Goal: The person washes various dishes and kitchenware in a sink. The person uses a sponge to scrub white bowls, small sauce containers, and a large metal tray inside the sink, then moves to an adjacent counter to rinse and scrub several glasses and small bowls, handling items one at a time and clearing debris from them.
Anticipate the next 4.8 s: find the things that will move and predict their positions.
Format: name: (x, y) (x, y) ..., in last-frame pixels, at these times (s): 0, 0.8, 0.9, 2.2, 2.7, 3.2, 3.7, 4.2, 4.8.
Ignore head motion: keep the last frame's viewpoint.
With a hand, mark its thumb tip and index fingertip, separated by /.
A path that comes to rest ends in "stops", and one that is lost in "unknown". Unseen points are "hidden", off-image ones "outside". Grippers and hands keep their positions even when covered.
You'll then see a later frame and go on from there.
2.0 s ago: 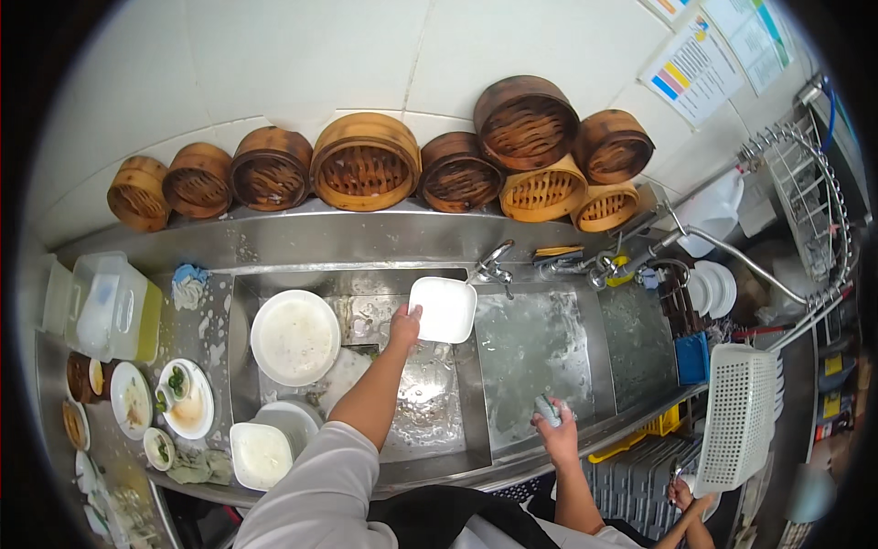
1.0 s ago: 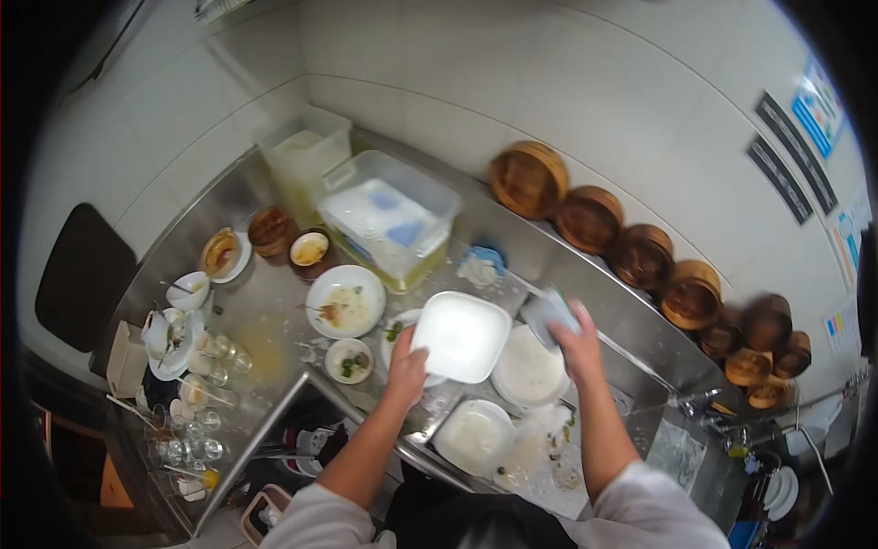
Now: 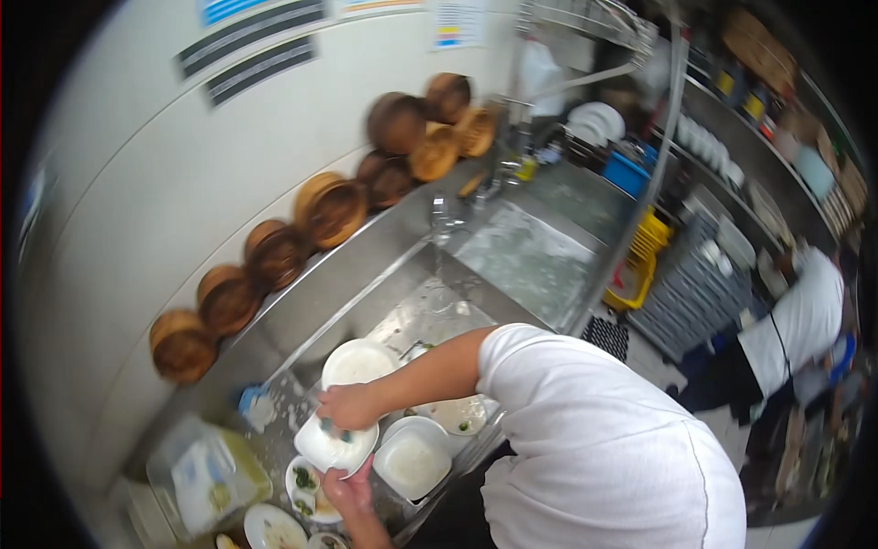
blue-gray sponge: (333, 427) (405, 396) (400, 402) hidden (569, 269) (555, 282) (528, 329) (461, 333) (201, 479)
white square bowl: (336, 442) (373, 370) (376, 376) (546, 285) (526, 256) hidden hidden hidden hidden
white square bowl: (410, 464) (410, 464) (410, 464) (410, 464) (410, 464) (419, 462) (425, 458) (409, 473) (299, 528)
left hand: (338, 463)/(318, 435) (365, 389)/(371, 368) (355, 386)/(369, 365) (495, 324)/(495, 315) (448, 399)/(436, 388) (415, 449)/(395, 434) (413, 439)/(406, 432) (390, 430)/(388, 423) (325, 529)/(308, 529)
right hand: (343, 432)/(333, 430) (420, 390)/(395, 385) (419, 394)/(395, 387) (558, 263)/(556, 253) (566, 281)/(565, 274) (556, 292)/(552, 274) (523, 344)/(522, 315) (456, 350)/(446, 323) (208, 464)/(194, 458)

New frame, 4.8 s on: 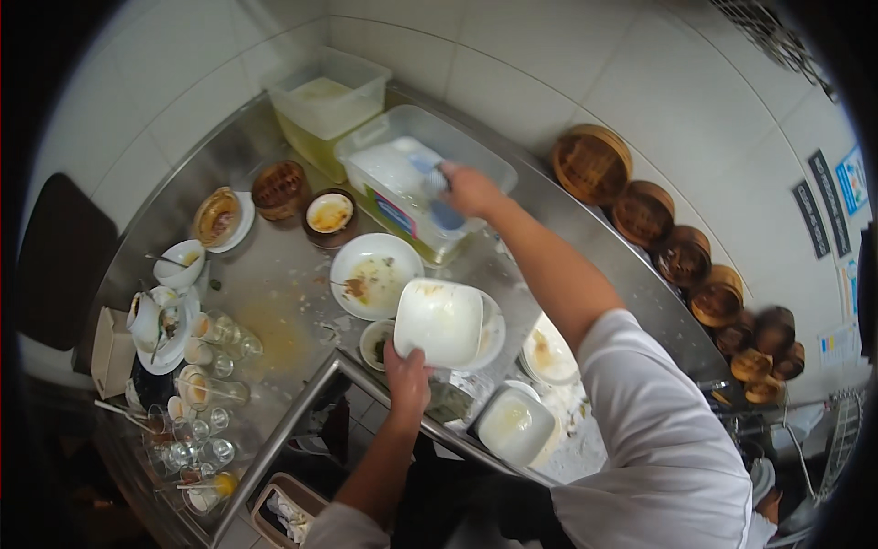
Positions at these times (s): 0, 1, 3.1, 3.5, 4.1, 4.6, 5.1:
blue-gray sponge: (436, 183) (563, 338) hidden (667, 506) (546, 433) (550, 420) (579, 423)
white square bowl: (439, 323) (599, 354) (644, 471) (661, 489) hidden hidden hidden
left hand: (431, 346)/(417, 321) (564, 367)/(566, 331) (613, 474)/(626, 482) (576, 387)/(580, 381) (499, 415)/(475, 400) (512, 414)/(485, 400) (516, 404)/(510, 401)
right hand: (463, 193)/(460, 174) (567, 360)/(568, 322) (650, 458)/(644, 446) (663, 497)/(666, 502) (544, 438)/(547, 424) (554, 414)/(543, 409) (549, 404)/(532, 405)

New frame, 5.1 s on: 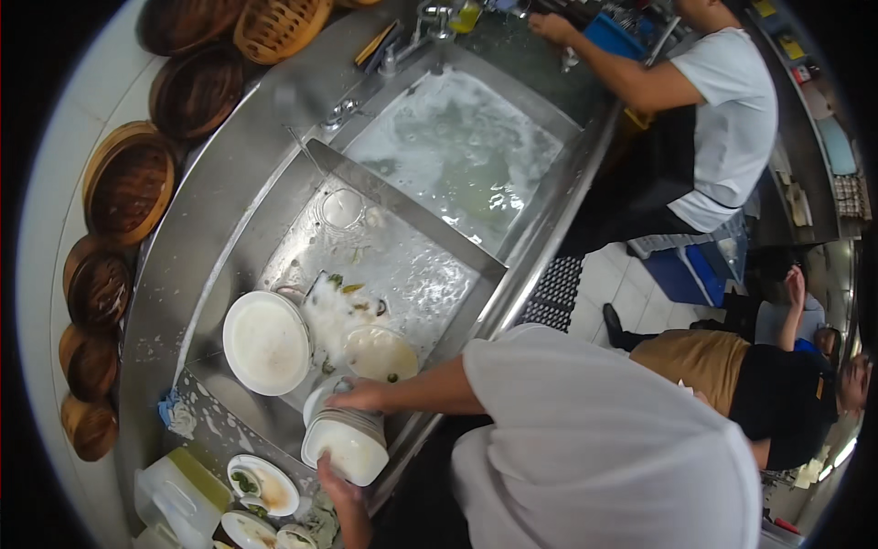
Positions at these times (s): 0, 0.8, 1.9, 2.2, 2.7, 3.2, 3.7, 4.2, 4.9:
blue-gray sponge: (368, 330) (393, 244) (357, 202) (318, 282) (258, 441) (320, 330) (416, 195) (470, 181) (513, 172)
stack of white square bowls: (346, 442) (353, 221) (348, 183) stops
white square bowl: (343, 450) (351, 215) (316, 219) (324, 309) (268, 379) (292, 396) (379, 245) (502, 168) hidden
left hand: (330, 443)/(335, 425) (332, 238)/(319, 232) (314, 246)/(290, 237) (335, 334)/(298, 313) (260, 434)/(263, 403) (251, 416)/(264, 374) (358, 275)/(372, 265) (363, 208)/(350, 201) (345, 186)/(354, 189)
right hand: (333, 392)/(346, 379) (381, 216)/(376, 224) (352, 213)/(345, 186) (321, 293)/(302, 289) (277, 445)/(260, 435) (275, 386)/(280, 363) (380, 223)/(387, 199) (523, 171)/(526, 159) (500, 183)/(498, 172)

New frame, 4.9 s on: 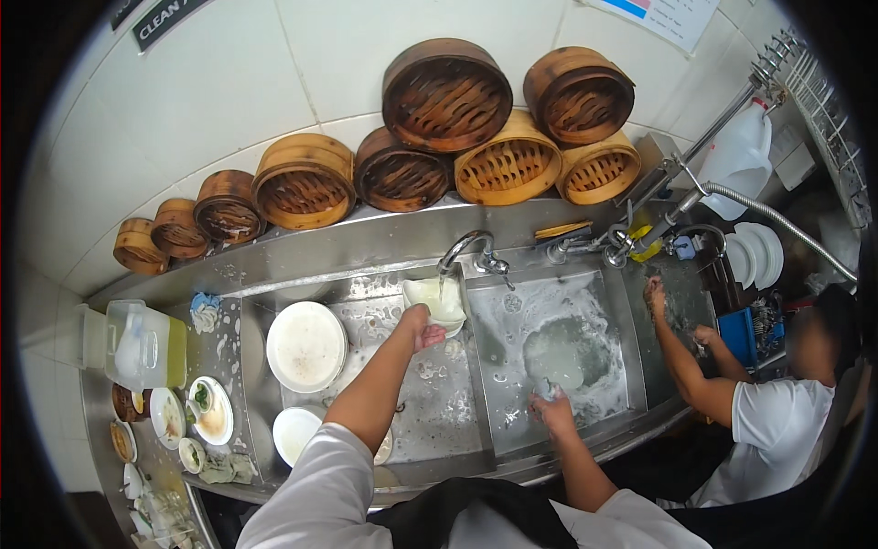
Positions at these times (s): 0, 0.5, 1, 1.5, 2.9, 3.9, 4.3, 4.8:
blue-gray sponge: (546, 391) (498, 370) (130, 370) (125, 373) hidden hidden hidden (518, 402)
white square bowl: (434, 302) (358, 390) (176, 463) (147, 448) (228, 424) (456, 402) (546, 383) (547, 374)
left hand: (423, 306)/(428, 312) (343, 406)/(365, 386) (192, 486)/(185, 461) (167, 472)/(158, 443) (200, 401)/(229, 388) (409, 391)/(417, 390) (416, 315)/(410, 319) (409, 312)/(416, 314)
right hand: (530, 393)/(536, 383) (488, 375)/(500, 353) (139, 375)/(131, 362) (129, 384)/(131, 377) (233, 398)/(246, 394) (465, 422)/(480, 402) (542, 396)/(560, 400) (515, 403)/(523, 395)

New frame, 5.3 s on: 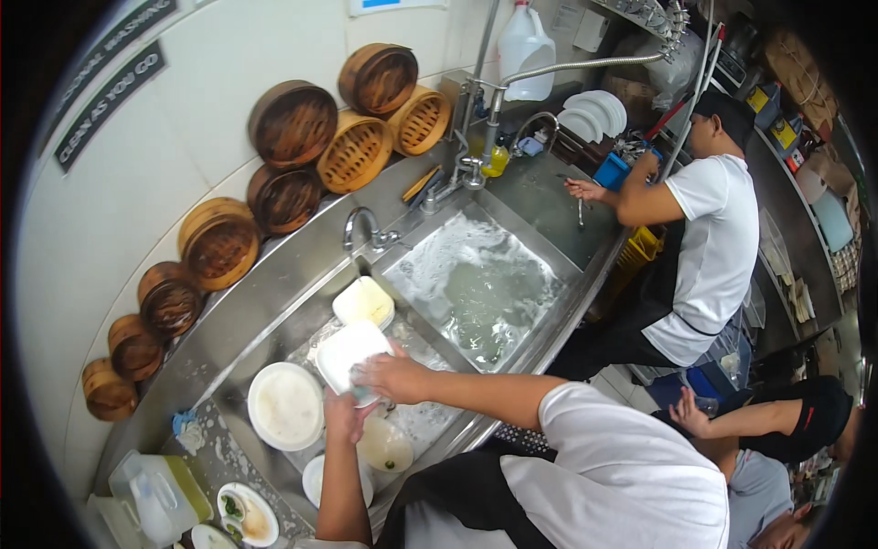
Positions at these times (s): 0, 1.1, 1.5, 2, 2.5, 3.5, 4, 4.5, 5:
blue-gray sponge: (362, 380) (316, 408) (297, 418) (437, 349) (520, 303) (506, 319) (448, 338) (156, 509) (161, 516)
white square bowl: (354, 360) (298, 459) (344, 414) (455, 358) (482, 303) hidden hidden hidden hidden
white square bowl: (364, 303) (364, 303) (364, 303) (364, 303) (361, 305) (358, 311) (283, 375) outside outside
left hand: (355, 398)/(349, 371) (263, 444)/(283, 421) (313, 423)/(317, 402) (415, 383)/(432, 370) (352, 309)/(354, 304) (342, 313)/(326, 317) (276, 395)/(260, 386) outside outside
right hand: (374, 381)/(358, 366) (290, 443)/(288, 437) (303, 436)/(301, 414) (461, 337)/(446, 328) (503, 308)/(510, 298) (495, 328)/(498, 317) (437, 326)/(434, 328) (166, 508)/(155, 497) (172, 524)/(168, 519)

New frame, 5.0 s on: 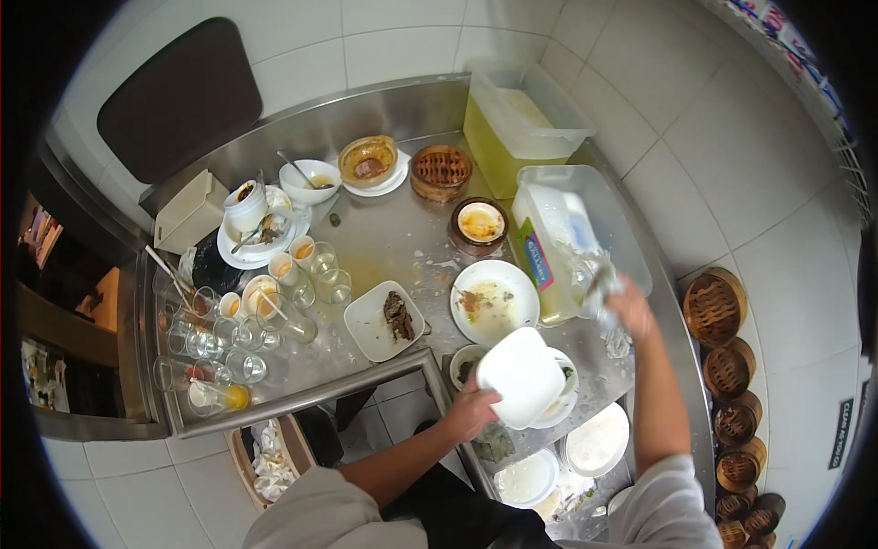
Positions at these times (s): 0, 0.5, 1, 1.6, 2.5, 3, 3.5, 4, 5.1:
blue-gray sponge: (601, 290) (612, 425) hidden hidden outside outside outside outside (614, 515)
white square bowl: (521, 377) (614, 439) (600, 450) (600, 504) outside outside hidden hidden hidden
white square bowl: (636, 511) (636, 511) (636, 511) (636, 511) (636, 511) (639, 512) (625, 501) (642, 520) (650, 528)
left hand: (501, 392)/(496, 362) (604, 419)/(596, 417) (616, 431)/(611, 438) (622, 484)/(621, 490) (610, 492)/(610, 485) (626, 495)/(622, 492) (618, 480)/(610, 472) (620, 499)/(615, 504) (628, 497)/(632, 478)
right hand: (592, 305)/(588, 292) (612, 436)/(618, 429) (590, 489)/(599, 475) (642, 494)/(636, 495) outside outside outside outside (618, 514)/(633, 500)

